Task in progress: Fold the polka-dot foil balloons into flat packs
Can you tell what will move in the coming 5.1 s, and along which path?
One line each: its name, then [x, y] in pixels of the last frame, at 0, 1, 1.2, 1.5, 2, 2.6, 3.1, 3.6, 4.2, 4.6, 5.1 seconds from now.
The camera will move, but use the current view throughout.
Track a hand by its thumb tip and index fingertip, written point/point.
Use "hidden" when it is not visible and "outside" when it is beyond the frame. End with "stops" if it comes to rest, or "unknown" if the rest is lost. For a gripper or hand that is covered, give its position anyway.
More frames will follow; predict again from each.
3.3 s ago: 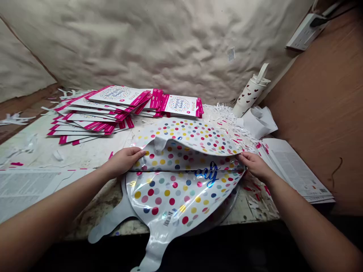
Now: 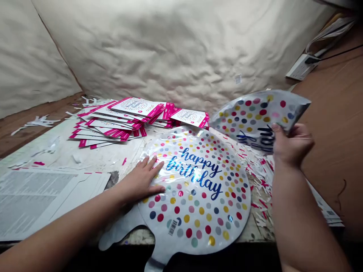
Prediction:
polka-dot birthday foil balloon: [261, 119] [189, 187] [188, 184] [188, 183] [192, 190] [200, 155] [187, 156] [195, 155] [179, 170] [181, 168] [190, 192]
pink and white birthday packet: [189, 117] [197, 143] [194, 138] [196, 114] [192, 115] stops
left hand: [166, 188]/[164, 163] [195, 158]/[198, 139] [193, 147]/[200, 140] [191, 119]/[199, 114] [179, 128]/[179, 125] [197, 170]/[202, 167] [216, 188]/[217, 171] unknown
right hand: [265, 126]/[269, 126] [214, 205]/[206, 200] [217, 205]/[208, 200] [216, 203]/[209, 198] [224, 207]/[209, 192] [231, 156]/[235, 155] [239, 152]/[239, 151] [197, 179]/[187, 166] [180, 205]/[171, 190] [188, 203]/[178, 188] [216, 205]/[206, 201]

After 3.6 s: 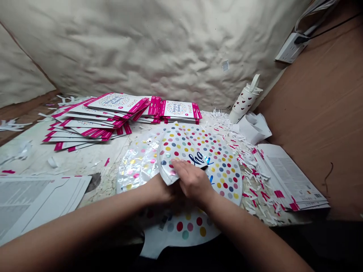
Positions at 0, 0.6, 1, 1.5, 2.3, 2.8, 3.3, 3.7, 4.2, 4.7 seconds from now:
polka-dot birthday foil balloon: [179, 151] [164, 168] [166, 166] [178, 189] [172, 173] [172, 174] [185, 185] [192, 207] [189, 171] [189, 170]
right hand: [181, 176]/[171, 164] [166, 204]/[156, 190] [175, 201]/[163, 187] [203, 200]/[193, 197] [201, 163]/[202, 168] [197, 180]/[199, 162] [210, 197]/[215, 174] [206, 206]/[195, 204] [199, 164]/[195, 161] [185, 171]/[180, 159]

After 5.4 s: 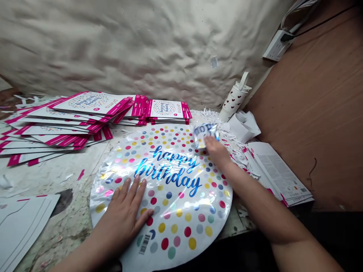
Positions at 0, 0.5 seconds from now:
polka-dot birthday foil balloon: [206, 136] [220, 130]
left hand: [151, 209]/[146, 182] outside/[202, 218]
right hand: [209, 151]/[202, 141] [217, 141]/[211, 130]

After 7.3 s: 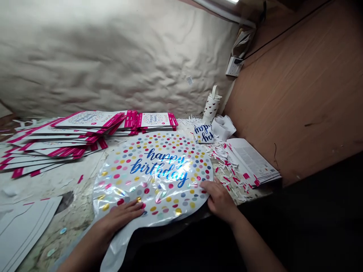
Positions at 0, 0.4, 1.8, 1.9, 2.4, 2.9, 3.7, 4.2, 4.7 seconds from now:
polka-dot birthday foil balloon: [156, 174] [159, 175] [156, 153] [155, 153] [148, 154] [151, 143] [153, 153] [157, 143] [157, 147]
left hand: [131, 225]/[143, 211] [115, 221]/[135, 203] [140, 183]/[137, 168] [149, 180]/[144, 163] [173, 181]/[162, 165] [164, 183]/[160, 174] [172, 182]/[166, 166] unknown
right hand: [211, 197]/[199, 188] [212, 182]/[201, 178] [196, 164]/[200, 154] [201, 165]/[203, 155] [180, 143]/[188, 133] [145, 169]/[145, 149] [205, 146]/[200, 146] [121, 164]/[119, 156] [128, 184]/[122, 173]

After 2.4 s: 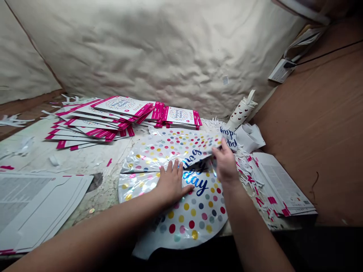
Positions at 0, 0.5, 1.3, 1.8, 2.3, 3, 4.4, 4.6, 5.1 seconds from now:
polka-dot birthday foil balloon: [173, 151] [177, 140] [176, 150] [184, 142] [182, 146] [243, 119] [184, 180] [182, 179] [193, 168]
left hand: [194, 185]/[183, 164] [184, 184]/[180, 173] [193, 186]/[186, 166] unknown
right hand: [210, 148]/[218, 137] [169, 166]/[171, 145] [232, 155]/[224, 153] [147, 156]/[146, 147] [150, 177]/[145, 164] [255, 123]/[251, 127] [200, 202]/[189, 196] [196, 203]/[187, 202] [222, 161]/[222, 159]

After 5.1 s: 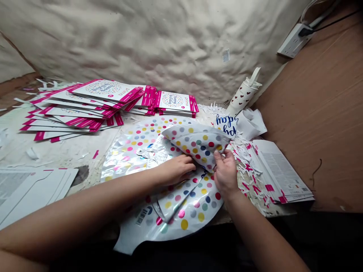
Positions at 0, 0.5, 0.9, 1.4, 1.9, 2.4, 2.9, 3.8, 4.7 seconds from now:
polka-dot birthday foil balloon: [187, 159] [178, 167] [176, 183] [171, 175] [168, 175] [164, 167] [165, 165] [183, 190] [177, 161]
left hand: [191, 176]/[195, 171] [163, 139]/[163, 132] [189, 165]/[196, 153] [182, 159]/[179, 143] [174, 169]/[176, 154] [169, 195]/[170, 172] [167, 201]/[167, 175] [162, 195]/[173, 191] [177, 178]/[179, 175]
right hand: [218, 151]/[219, 149] [194, 192]/[181, 186] [185, 204]/[180, 184] [185, 190]/[182, 191] [191, 196]/[183, 196] [193, 163]/[192, 164] [185, 186]/[180, 167] [194, 195]/[188, 191] [177, 163]/[173, 154]

